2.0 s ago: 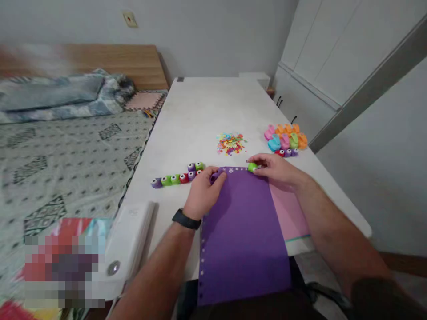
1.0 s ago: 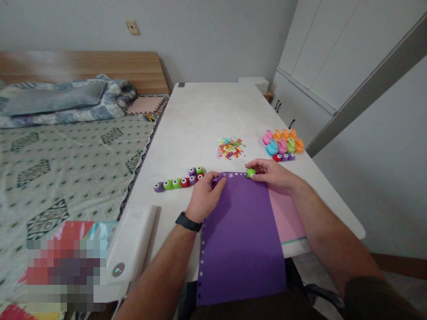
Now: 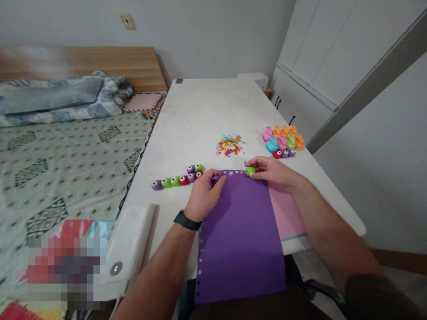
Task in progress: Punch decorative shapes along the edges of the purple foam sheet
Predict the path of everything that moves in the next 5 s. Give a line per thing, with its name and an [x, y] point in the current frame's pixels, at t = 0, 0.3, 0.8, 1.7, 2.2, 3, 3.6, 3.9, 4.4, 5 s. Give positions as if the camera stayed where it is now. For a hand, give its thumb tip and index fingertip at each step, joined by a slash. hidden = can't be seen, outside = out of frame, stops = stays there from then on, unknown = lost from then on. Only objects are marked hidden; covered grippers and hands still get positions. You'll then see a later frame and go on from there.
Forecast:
purple foam sheet: [240, 227] [239, 227] [239, 227] [240, 228] [240, 228] [239, 228] [238, 230] [237, 232] stops
small green craft punch: [251, 172] [251, 172] [251, 173] [250, 172] [249, 172] [250, 168] [250, 161] [252, 157] [251, 159] [257, 153]
left hand: [226, 177]/[225, 178] [226, 177]/[225, 178] [225, 176]/[223, 173] [256, 179]/[249, 176] [256, 180]/[247, 176] [245, 179]/[240, 173] [236, 179]/[237, 177] [235, 181]/[236, 179] stops
right hand: [251, 179]/[246, 167] [251, 178]/[246, 168] [250, 179]/[246, 168] [249, 180]/[251, 170] [252, 179]/[256, 171] [249, 175]/[257, 169] [250, 155]/[254, 157] [254, 151]/[251, 156] [253, 152]/[250, 157] [259, 148]/[259, 147]

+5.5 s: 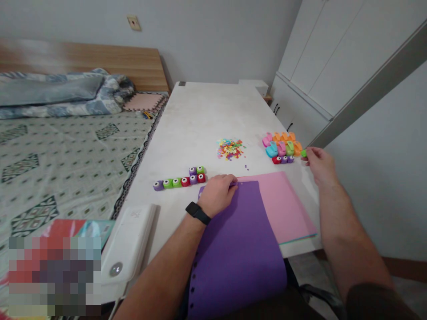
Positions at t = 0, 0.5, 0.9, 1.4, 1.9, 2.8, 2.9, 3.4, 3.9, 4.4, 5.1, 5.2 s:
small green craft punch: [304, 154] [297, 159] stops
small purple craft punch: [193, 172] [193, 172] [193, 172] [193, 172] [193, 172] [193, 172] [193, 172] [193, 170] [195, 153] [246, 168] [247, 177] [247, 176]
right hand: [306, 150]/[306, 149] [299, 155]/[299, 155] [299, 156]/[298, 155] [298, 158]/[299, 154] [298, 158]/[299, 154] [285, 147]/[285, 142] [255, 152]/[255, 146] [192, 172]/[191, 167] [196, 154]/[198, 153] [247, 172]/[248, 164] [248, 183]/[245, 172] [249, 181]/[246, 170]

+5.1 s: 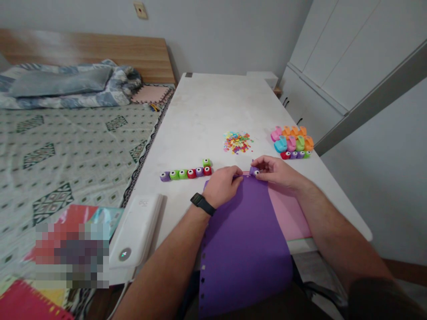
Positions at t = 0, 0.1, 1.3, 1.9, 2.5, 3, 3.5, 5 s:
right hand: [256, 177]/[252, 166] [257, 175]/[253, 164] [256, 176]/[253, 165] [257, 175]/[254, 164] [256, 175]/[253, 164] [256, 182]/[251, 170] [253, 180]/[248, 169] [256, 182]/[249, 174]

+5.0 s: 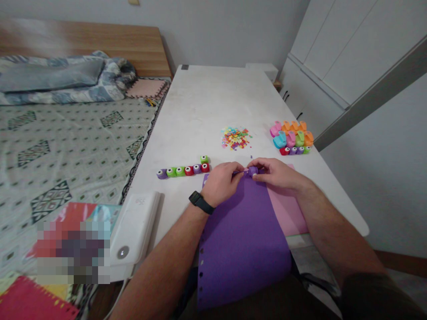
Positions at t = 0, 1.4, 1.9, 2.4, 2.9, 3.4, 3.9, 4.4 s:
small purple craft punch: [253, 171] [252, 172] [250, 174] [251, 173] [251, 167] [257, 154] [260, 149] [260, 151]
left hand: [242, 174]/[245, 173] [258, 181]/[250, 169] [256, 182]/[248, 174] [256, 183]/[247, 170] [241, 175]/[242, 173] stops
right hand: [254, 179]/[247, 171] [254, 179]/[247, 174] [251, 180]/[246, 176] [252, 179]/[246, 173] [251, 174]/[246, 165] [261, 149]/[255, 153] [262, 147]/[258, 146] [257, 150]/[258, 149]

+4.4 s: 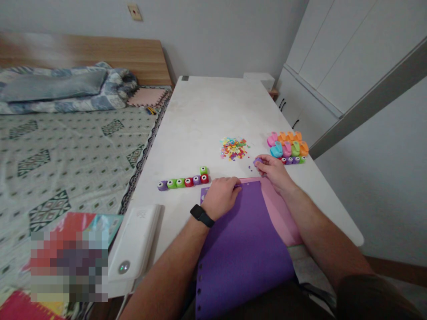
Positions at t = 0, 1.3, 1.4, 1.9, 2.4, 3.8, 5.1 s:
small purple craft punch: [258, 163] [259, 160] [259, 159] [257, 161] [260, 159] hidden [307, 159]
right hand: [254, 162]/[255, 160] [265, 153]/[257, 161] [264, 154]/[258, 161] [261, 156]/[256, 162] [264, 156]/[259, 158] unknown

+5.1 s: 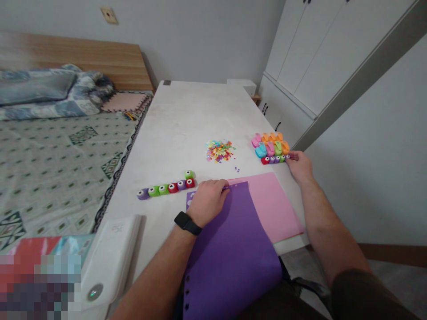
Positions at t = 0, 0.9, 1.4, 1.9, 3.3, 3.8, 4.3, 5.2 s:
purple foam sheet: [229, 241] [229, 241] [229, 242] [229, 243] [233, 249] [232, 249] [233, 248] [230, 241]
small purple craft punch: [289, 157] [286, 158] [285, 158] [285, 158] [281, 161] stops
small green craft punch: [189, 174] [189, 174] [189, 174] [189, 174] [187, 176] [196, 164] [237, 174] [238, 179]
right hand: [287, 159]/[288, 154] [284, 160]/[286, 154] [284, 160]/[286, 154] [283, 161]/[285, 154] [190, 177]/[188, 170] [199, 164]/[200, 162] [239, 177]/[239, 171] [242, 184]/[239, 175]

